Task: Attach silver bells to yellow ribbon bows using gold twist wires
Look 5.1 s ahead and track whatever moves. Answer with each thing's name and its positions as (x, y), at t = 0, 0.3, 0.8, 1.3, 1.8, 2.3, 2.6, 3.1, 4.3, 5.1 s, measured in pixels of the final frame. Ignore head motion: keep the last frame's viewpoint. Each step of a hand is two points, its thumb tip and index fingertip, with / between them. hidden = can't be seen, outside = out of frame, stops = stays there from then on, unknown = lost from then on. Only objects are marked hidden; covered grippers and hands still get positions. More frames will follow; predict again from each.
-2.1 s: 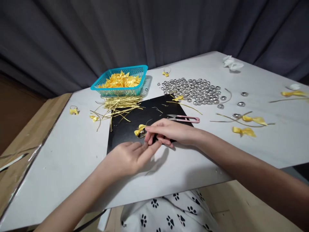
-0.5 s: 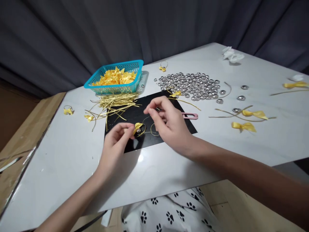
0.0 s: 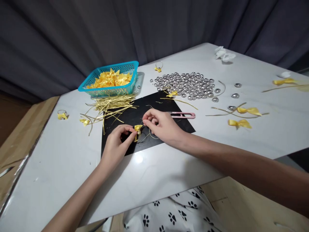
yellow ribbon bow with silver bell and thread loop: (138, 130) (138, 129) (139, 129) (138, 130) (136, 128) (134, 130) (134, 131) (136, 137) (136, 135) (137, 134)
gold twist wire: (141, 138) (141, 139) (141, 142) (142, 143) (141, 139) (140, 138) (138, 140) (139, 144) stops
left hand: (136, 131)/(135, 133) (138, 130)/(135, 132) (137, 133)/(137, 133) (138, 133)/(137, 132) (137, 133)/(133, 128) (136, 135)/(133, 130) (136, 135)/(133, 130) (139, 142)/(138, 140) (138, 140)/(136, 138) (139, 140)/(137, 136)
right hand: (145, 121)/(144, 121) (148, 121)/(142, 125) (139, 128)/(144, 134) (139, 131)/(142, 135) (141, 132)/(141, 133) (143, 131)/(145, 133) (141, 135)/(142, 138) (139, 140)/(141, 141) (139, 138)/(142, 139) (139, 137)/(139, 140)

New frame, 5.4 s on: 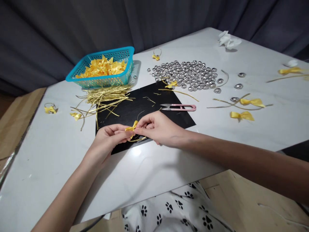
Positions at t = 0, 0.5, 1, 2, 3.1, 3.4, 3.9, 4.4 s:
gold twist wire: (136, 140) hidden hidden hidden (138, 130) (131, 117) (130, 125) (125, 134)
left hand: (135, 134)/(132, 131) (134, 127)/(132, 126) (136, 128)/(135, 127) (136, 126)/(136, 126) (134, 124)/(133, 127) (119, 116)/(118, 117) (113, 115)/(115, 114) (108, 119)/(109, 116)
right hand: (135, 131)/(136, 135) (140, 125)/(142, 129) (139, 127)/(140, 132) (137, 128)/(138, 130) (136, 116)/(136, 121) (143, 104)/(144, 110) (137, 121)/(133, 122) (135, 134)/(128, 134)

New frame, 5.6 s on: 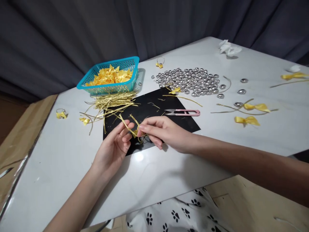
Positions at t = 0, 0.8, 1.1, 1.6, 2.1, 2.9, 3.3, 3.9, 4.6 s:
yellow ribbon bow with silver bell and thread loop: (139, 132) (141, 129) (142, 127) (144, 127) (139, 130) (140, 129) (138, 130) (138, 131) (135, 132)
gold twist wire: (131, 131) (137, 120) (138, 119) (140, 118) (137, 127) (139, 116) (135, 126) (137, 121) (133, 125)
left hand: (124, 125)/(128, 122) (126, 131)/(131, 124) (130, 137)/(132, 124) (136, 131)/(135, 126) (123, 122)/(131, 115) (130, 130)/(133, 115) (127, 123)/(128, 120) (130, 127)/(128, 127) (117, 115)/(123, 117)
right hand: (138, 127)/(139, 138) (141, 125)/(141, 128) (142, 122)/(143, 126) (144, 121)/(142, 124) (143, 123)/(142, 126) (145, 119)/(143, 123) (142, 124)/(141, 126) (142, 124)/(140, 126) (141, 128)/(140, 130)

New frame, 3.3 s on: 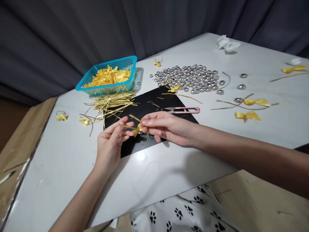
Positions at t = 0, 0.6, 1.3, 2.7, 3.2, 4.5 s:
left hand: (127, 122)/(127, 119) (130, 127)/(128, 127) (117, 115)/(122, 117) (130, 124)/(126, 130) (129, 128)/(122, 133) (133, 129)/(131, 126)
right hand: (142, 123)/(141, 125) (142, 123)/(140, 125) (140, 127)/(140, 129) (138, 128)/(139, 131) (140, 128)/(139, 132) (142, 125)/(141, 128)

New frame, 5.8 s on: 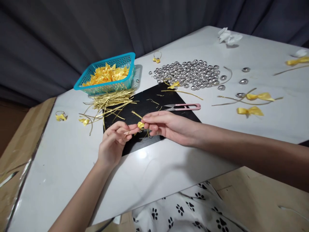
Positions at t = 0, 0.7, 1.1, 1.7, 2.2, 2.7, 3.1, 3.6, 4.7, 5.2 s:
yellow ribbon bow with silver bell and thread loop: (141, 126) (141, 127) (139, 127) (136, 128) (137, 129) (138, 127) (138, 127) (134, 131) (138, 127) (136, 128)
gold twist wire: (138, 116) (141, 108) (140, 110) (136, 119) (136, 119) (133, 120) (132, 123) (125, 132) (130, 130) (135, 129)
left hand: (127, 134)/(127, 130) (135, 131)/(133, 128) (142, 128)/(147, 139) (122, 122)/(130, 116) (124, 121)/(132, 118) (122, 123)/(133, 118) (130, 125)/(132, 116) (124, 125)/(115, 112) (127, 128)/(110, 110) (130, 127)/(135, 123)
right hand: (142, 119)/(143, 123) (145, 112)/(146, 114) (144, 114)/(144, 115) (140, 121)/(142, 124) (140, 121)/(140, 124) (139, 121)/(140, 123) (139, 126)/(139, 125) (127, 137)/(134, 132) (125, 134)/(129, 138) (138, 133)/(136, 131)

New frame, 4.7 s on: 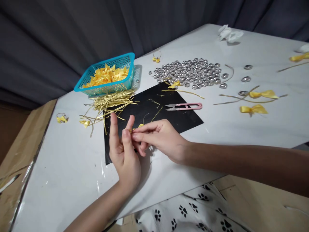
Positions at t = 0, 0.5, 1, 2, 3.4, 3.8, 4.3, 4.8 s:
gold twist wire: (131, 131) (136, 130) (139, 135) stops
left hand: (127, 129)/(110, 112) (131, 128)/(136, 124) (141, 137)/(139, 143) (141, 133)/(139, 139) (142, 131)/(141, 137) (144, 133)/(143, 139) (144, 133)/(141, 140) (143, 134)/(141, 139)
right hand: (126, 136)/(130, 140) (139, 134)/(137, 132) (141, 139)/(140, 139) (139, 134)/(142, 134) (139, 134)/(144, 132) (137, 138)/(144, 133) (138, 135)/(144, 132) (141, 132)/(144, 132)

